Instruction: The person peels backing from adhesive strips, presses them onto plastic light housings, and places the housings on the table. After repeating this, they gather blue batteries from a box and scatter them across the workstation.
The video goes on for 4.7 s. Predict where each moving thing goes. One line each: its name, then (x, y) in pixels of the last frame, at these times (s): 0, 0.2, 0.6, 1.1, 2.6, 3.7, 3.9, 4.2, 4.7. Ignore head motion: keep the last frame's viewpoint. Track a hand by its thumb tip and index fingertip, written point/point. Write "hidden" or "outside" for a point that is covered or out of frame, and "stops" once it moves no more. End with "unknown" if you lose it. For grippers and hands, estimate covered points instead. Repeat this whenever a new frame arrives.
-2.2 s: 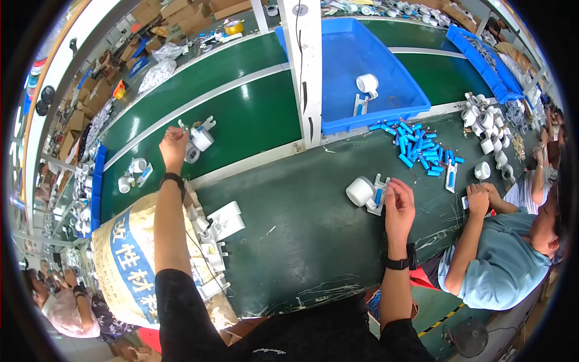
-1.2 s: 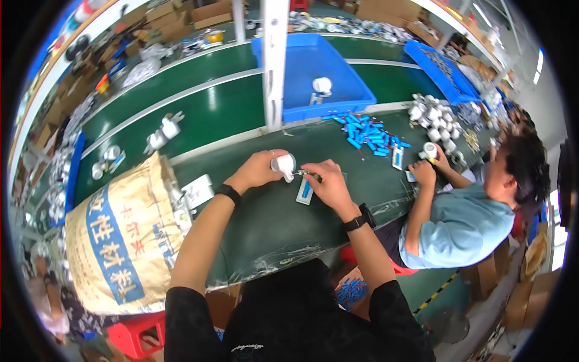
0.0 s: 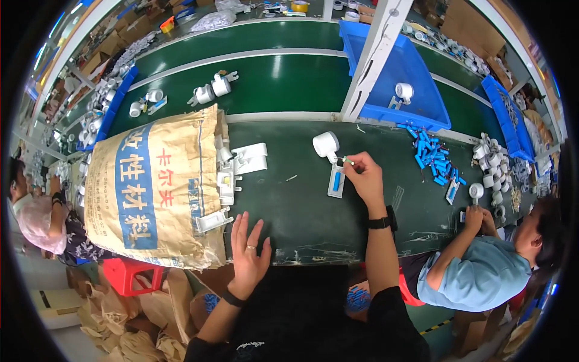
white round head wired to battery housing: (330, 159) (334, 161) (376, 140) (388, 150) (251, 85) stops
white plastic housing: (250, 151) (250, 151) (250, 151) (250, 151) (306, 187) (312, 209) (303, 212) (304, 220) (307, 224)
white plastic housing: (251, 164) (251, 164) (251, 164) (251, 164) (296, 197) (296, 192) stops
white plastic housing: (214, 220) (214, 220) (214, 220) (214, 220) (245, 199) (254, 193) stops
left hand: (265, 240)/(261, 222) (266, 238)/(263, 221) (259, 240)/(258, 226) (256, 238)/(257, 222) (243, 211)/(230, 198) (310, 218)/(309, 193) (297, 213)/(302, 192) (295, 214)/(302, 196) (300, 219)/(306, 200)
right hand: (345, 164)/(348, 160) (352, 166)/(354, 163) (323, 180)/(326, 175) (321, 177)/(325, 168) (316, 195)/(318, 191) (323, 213)/(319, 209) (323, 227)/(325, 220) (312, 237)/(309, 231) (311, 240)/(311, 236)

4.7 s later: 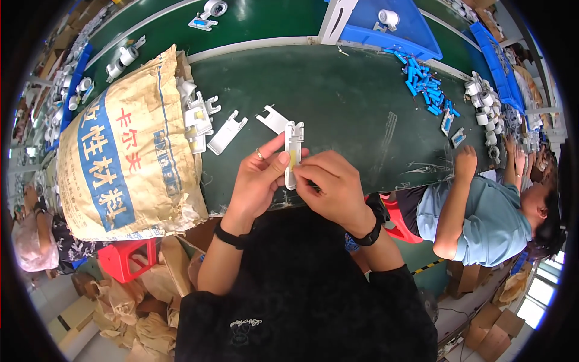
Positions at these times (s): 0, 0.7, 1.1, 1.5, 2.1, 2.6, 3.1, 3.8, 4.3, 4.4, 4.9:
white plastic housing: (293, 156) (407, 135) stops
white plastic housing: (273, 120) (273, 120) (290, 129) (324, 141) (288, 151) (297, 158) (347, 145) (405, 132) stops
white plastic housing: (226, 133) (226, 133) (226, 133) (226, 133) (226, 133) (226, 133) (226, 133) (226, 133) (265, 131) (299, 131) (385, 150)
left hand: (284, 153)/(288, 130) (373, 138)/(365, 123) (291, 139)/(287, 129) (302, 159)/(295, 124) (269, 151)/(275, 125) (281, 159)/(288, 134) (337, 139)/(335, 131) (362, 145)/(358, 121) (270, 142)/(257, 118) (305, 141)/(287, 113) (374, 155)/(359, 123)
right hand: (300, 176)/(300, 171) (407, 168)/(409, 167) (335, 176)/(332, 170) (304, 152)/(300, 166) (305, 182)/(304, 177) (298, 182)/(294, 179) (394, 159)/(392, 156) (420, 187)/(415, 194) (329, 151)/(316, 162) (346, 153)/(331, 163) (390, 184)/(379, 190)

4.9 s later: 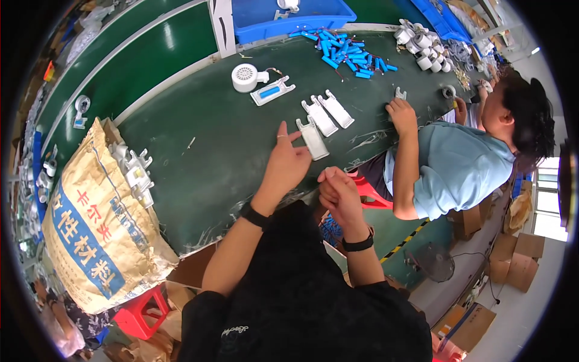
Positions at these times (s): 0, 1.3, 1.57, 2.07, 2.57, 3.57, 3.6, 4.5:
white plastic housing: (312, 138) (312, 121) stops
white plastic housing: hidden (94, 175) (110, 213) (145, 205) (221, 170) (290, 129) stops
white round head wired to battery housing: (258, 84) (258, 84) (258, 84) (258, 84) (258, 84) (252, 86) (254, 86) (146, 117)
left hand: (305, 147)/(280, 120) (117, 180)/(106, 161) (125, 192)/(132, 167) (162, 184)/(171, 161) (223, 158)/(228, 146) (244, 97)/(242, 68) (245, 95)/(244, 68) (130, 178)/(139, 167)
right hand: (330, 170)/(321, 179) (217, 194)/(213, 192) (175, 200)/(162, 196) (197, 205)/(183, 204) (268, 146)/(267, 143) (300, 126)/(291, 143) (304, 133)/(296, 148) (223, 164)/(222, 179)

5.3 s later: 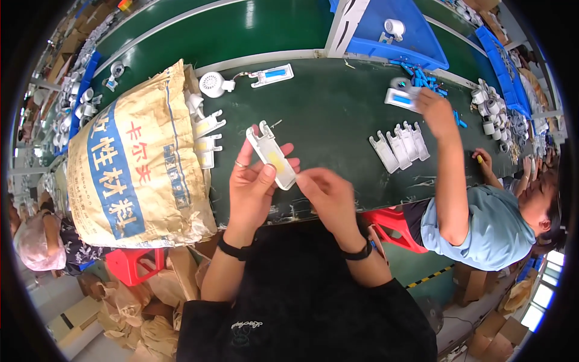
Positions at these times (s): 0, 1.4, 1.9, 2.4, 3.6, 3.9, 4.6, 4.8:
white plastic housing: (272, 157) (414, 152) stops
white plastic housing: (208, 124) (208, 124) (209, 121) (289, 166) (292, 178) (309, 183) (397, 149) (407, 149)
left hand: (272, 166)/(263, 129) (343, 176)/(337, 156) (204, 126)/(208, 111) (283, 161)/(285, 145) (286, 172)/(293, 152) (304, 176)/(310, 157) (392, 152)/(378, 136) (384, 155)/(376, 135)
right hand: (302, 175)/(306, 171) (424, 194)/(419, 196) (346, 160)/(327, 169) (291, 161)/(291, 168) (300, 198)/(297, 195) (327, 178)/(329, 176) (395, 184)/(396, 184) (405, 197)/(400, 200)

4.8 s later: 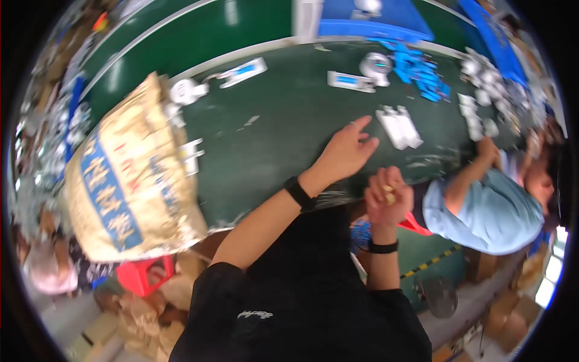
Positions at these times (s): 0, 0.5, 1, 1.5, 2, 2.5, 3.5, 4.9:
white plastic housing: (189, 151) (192, 146) (284, 156) (258, 176) (264, 180) (397, 131) stops
white plastic housing: hidden hidden hidden hidden hidden hidden (170, 120) (262, 183)
left hand: (369, 138)/(359, 118) (204, 149)/(198, 132) (279, 141)/(283, 125) (256, 161)/(266, 142) (264, 165)/(271, 144) (347, 140)/(337, 126) (176, 128)/(172, 110) (262, 158)/(273, 141)
right hand: (396, 180)/(390, 185) (304, 163)/(310, 181) (296, 164)/(291, 166) (284, 192)/(276, 185) (285, 187)/(282, 180) (392, 155)/(393, 152) (318, 147)/(319, 173) (281, 174)/(279, 169)

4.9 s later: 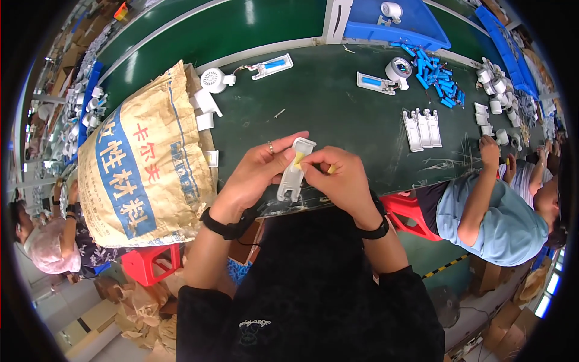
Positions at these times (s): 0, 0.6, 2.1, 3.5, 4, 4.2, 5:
white plastic housing: (295, 169) (425, 134) stops
white plastic housing: (207, 102) (207, 102) (210, 119) (296, 159) (317, 161) (358, 141) (421, 130)
left hand: (291, 149)/(301, 134) (335, 130)/(336, 104) (217, 126)/(208, 100) (288, 159)/(292, 134) (312, 158)/(314, 135) (349, 141)/(343, 128) (322, 134)/(322, 113)
right hand: (307, 166)/(306, 161) (399, 160)/(400, 158) (371, 161)/(357, 168) (307, 182)/(303, 177) (350, 154)/(351, 149) (395, 151)/(395, 149) (397, 173)/(394, 181)

